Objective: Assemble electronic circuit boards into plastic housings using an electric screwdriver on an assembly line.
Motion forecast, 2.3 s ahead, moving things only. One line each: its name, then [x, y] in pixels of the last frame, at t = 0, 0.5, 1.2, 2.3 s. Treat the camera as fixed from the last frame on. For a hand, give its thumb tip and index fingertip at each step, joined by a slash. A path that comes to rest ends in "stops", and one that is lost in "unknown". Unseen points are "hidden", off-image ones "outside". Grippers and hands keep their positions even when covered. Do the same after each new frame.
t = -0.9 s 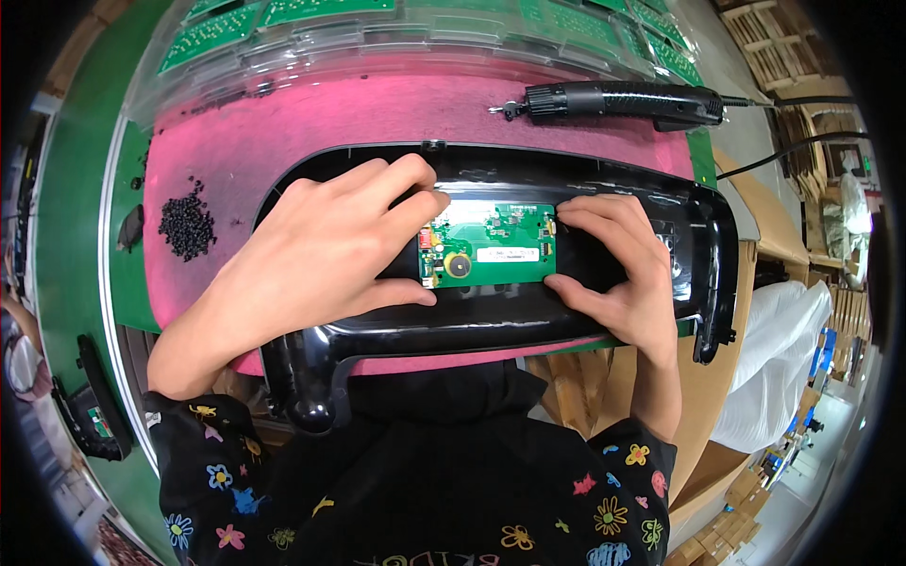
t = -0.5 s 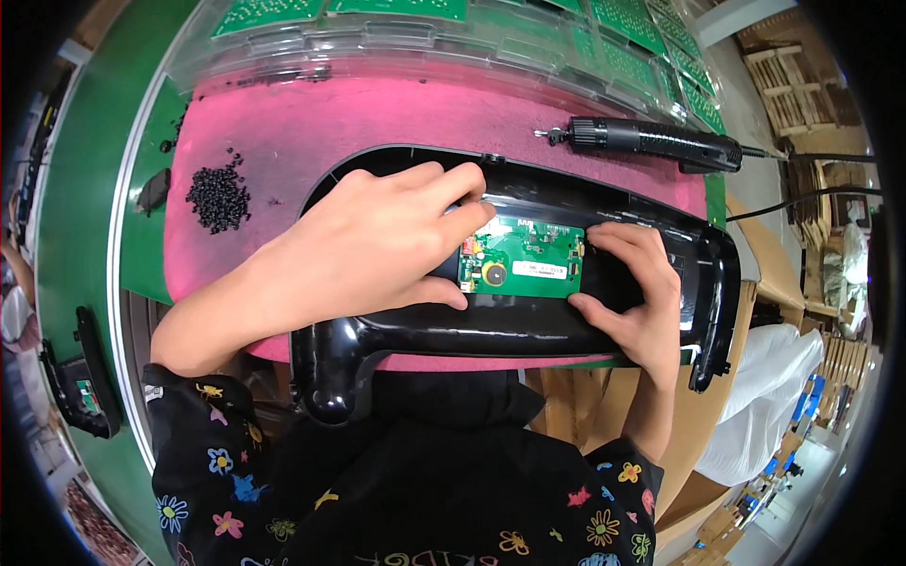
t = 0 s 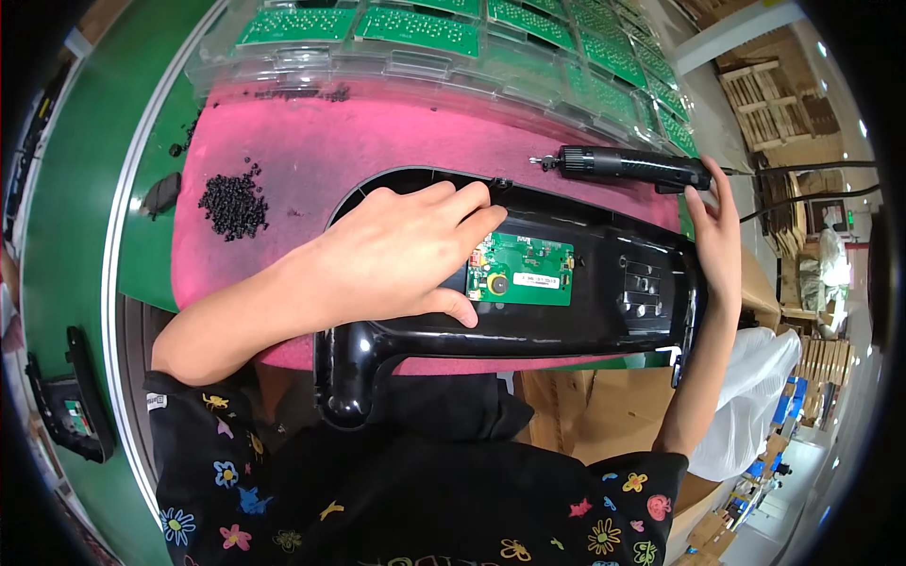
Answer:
black electric screwdriver: [633, 166] [672, 130] [675, 278] [664, 299]
left hand: [459, 311]/[492, 211] [495, 302]/[498, 209] [507, 286]/[500, 259] [492, 261]/[495, 246]
right hand: [693, 192]/[706, 160] [727, 120]/[692, 87] [773, 313]/[763, 246] [753, 375]/[780, 296]

